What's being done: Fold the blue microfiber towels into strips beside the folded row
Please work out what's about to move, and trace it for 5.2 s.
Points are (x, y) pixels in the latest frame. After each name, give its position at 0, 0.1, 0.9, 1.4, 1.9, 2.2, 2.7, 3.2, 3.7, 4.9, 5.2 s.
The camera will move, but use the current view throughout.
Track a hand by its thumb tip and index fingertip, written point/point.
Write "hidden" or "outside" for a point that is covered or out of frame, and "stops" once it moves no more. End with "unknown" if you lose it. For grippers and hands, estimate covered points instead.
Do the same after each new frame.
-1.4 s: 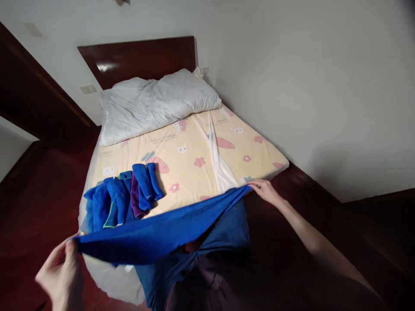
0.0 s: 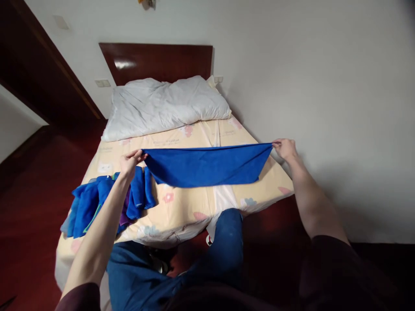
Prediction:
blue microfiber towel: (205, 166) (205, 154) (209, 182) (208, 186) (208, 184) (205, 184) (207, 184) (210, 184) (208, 186) stops
left hand: (144, 150)/(142, 152) (143, 146)/(142, 148) (159, 211)/(162, 209) (160, 220)/(165, 215) (204, 192)/(202, 183) (204, 192)/(201, 183) (176, 197)/(168, 189) (174, 198)/(166, 191) (204, 177)/(202, 169) (173, 175)/(168, 170) (170, 175)/(167, 172)
right hand: (273, 145)/(270, 144) (273, 142)/(270, 141) (261, 190)/(258, 190) (263, 194)/(258, 192) (202, 192)/(198, 182) (204, 191)/(200, 183) (242, 180)/(244, 174) (244, 182)/(246, 175) (205, 173)/(203, 167) (233, 166)/(235, 160) (237, 165)/(239, 160)

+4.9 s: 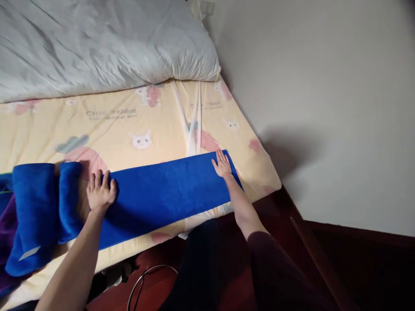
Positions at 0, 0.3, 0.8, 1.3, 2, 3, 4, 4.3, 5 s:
blue microfiber towel: (169, 194) (171, 195) (179, 191) (179, 192) (177, 191) (174, 197) (174, 198) (174, 198) (176, 193)
left hand: (115, 180)/(108, 170) (112, 180)/(108, 172) (103, 177)/(100, 177) (99, 174)/(102, 173) (119, 179)/(107, 170) (111, 230)/(104, 212) (135, 265)/(132, 245) (147, 209)/(152, 204) (176, 165)/(176, 161)
right hand: (213, 159)/(216, 150) (217, 158)/(222, 150) (218, 160)/(222, 151) (218, 160)/(221, 151) (218, 159)/(222, 150) (224, 182)/(228, 172) (186, 231)/(185, 222) (184, 220)/(182, 220) (185, 222)/(180, 222)

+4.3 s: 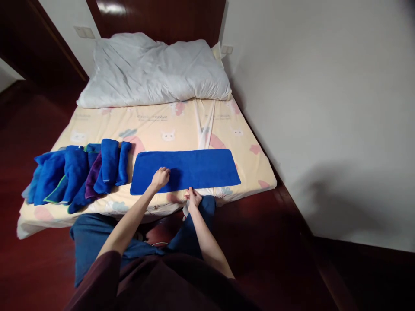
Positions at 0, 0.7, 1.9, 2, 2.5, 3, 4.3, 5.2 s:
blue microfiber towel: (185, 170) (187, 171) (188, 166) (188, 166) (188, 146) (151, 132) (140, 180) (155, 171)
left hand: (168, 174)/(170, 173) (190, 153)/(190, 151) (187, 138)/(189, 138) (186, 135)/(188, 135) (159, 101)/(159, 103) (39, 67)/(59, 62) (84, 147)/(89, 142) (129, 197)/(130, 192)
right hand: (190, 186)/(188, 189) (190, 186)/(187, 191) (193, 186)/(192, 188) (195, 185)/(193, 186) (221, 154)/(221, 153) (203, 107)/(214, 99) (175, 152)/(184, 146) (173, 188)/(177, 189)

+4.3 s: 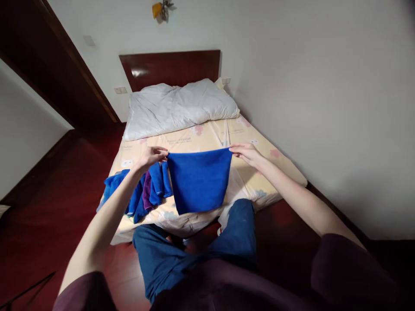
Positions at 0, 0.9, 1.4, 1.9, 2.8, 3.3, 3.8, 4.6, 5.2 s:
left hand: (170, 157)/(167, 156) (177, 205)/(176, 202) (176, 205)/(176, 206) (179, 200)/(178, 201) (175, 168)/(175, 169) (176, 167)/(175, 168) (177, 170)/(176, 168) (178, 162)/(176, 160) (187, 166)/(184, 160)
right hand: (228, 154)/(231, 151) (214, 194)/(217, 195) (218, 195)/(219, 197) (215, 190)/(217, 192) (206, 164)/(206, 166) (207, 163)/(206, 164) (206, 164)/(205, 164) (208, 159)/(208, 158) (203, 163)/(204, 158)

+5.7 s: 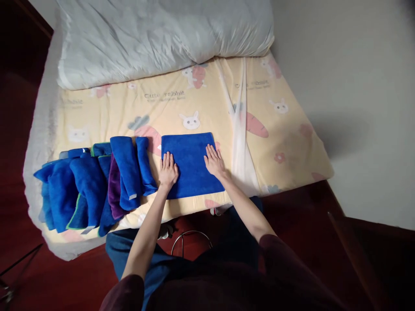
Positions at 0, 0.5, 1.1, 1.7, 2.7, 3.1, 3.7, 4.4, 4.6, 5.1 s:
blue microfiber towel: (191, 165) (190, 169) (190, 172) (190, 170) (193, 179) stops
left hand: (177, 164)/(173, 153) (174, 192)/(170, 179) (160, 221)/(159, 210) unknown
right hand: (204, 156)/(205, 146) (204, 179)/(206, 167) (236, 202)/(232, 193) (218, 185)/(220, 188) (222, 202)/(216, 198) (222, 200)/(215, 194) (220, 197)/(218, 193) (221, 194)/(222, 197) (221, 193)/(221, 194) (221, 188)/(219, 189)

